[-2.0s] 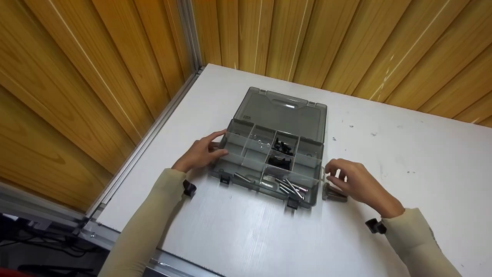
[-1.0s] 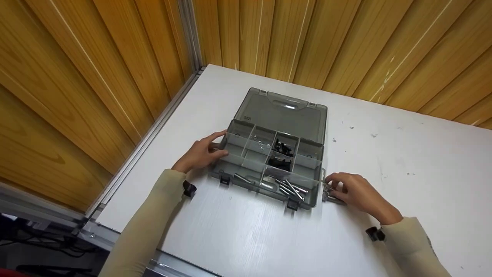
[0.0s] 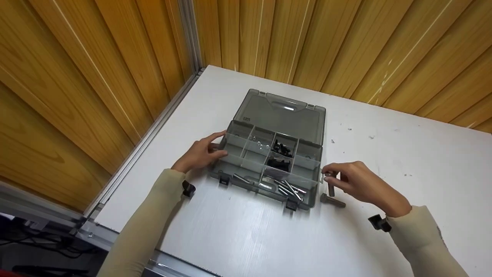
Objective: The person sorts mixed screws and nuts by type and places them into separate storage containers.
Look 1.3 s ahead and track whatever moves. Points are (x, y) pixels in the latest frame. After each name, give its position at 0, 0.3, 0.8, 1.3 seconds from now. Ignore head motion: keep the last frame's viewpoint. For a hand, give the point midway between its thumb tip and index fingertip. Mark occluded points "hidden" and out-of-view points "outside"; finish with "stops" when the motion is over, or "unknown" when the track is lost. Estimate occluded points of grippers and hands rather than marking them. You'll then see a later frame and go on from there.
large silver hex bolt: (331, 185) (314, 176) (280, 169) (259, 167)
right hand: (327, 180) (312, 177) (288, 175) (270, 174)

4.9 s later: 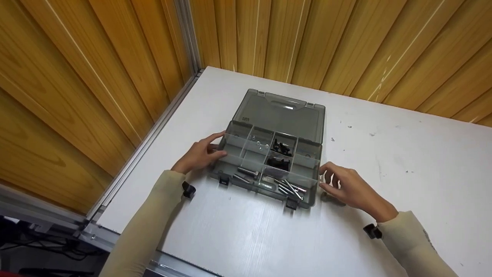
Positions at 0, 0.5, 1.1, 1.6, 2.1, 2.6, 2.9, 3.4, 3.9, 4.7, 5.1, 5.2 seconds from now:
large silver hex bolt: (332, 199) (330, 198) (331, 197) (332, 197) (335, 198) (319, 182) (302, 184) (294, 189) (259, 173) (243, 175) stops
right hand: (324, 183) (327, 196) (327, 198) (329, 198) (334, 195) (333, 185) (313, 188) (295, 190) (270, 178) (250, 181) (254, 178) (255, 176)

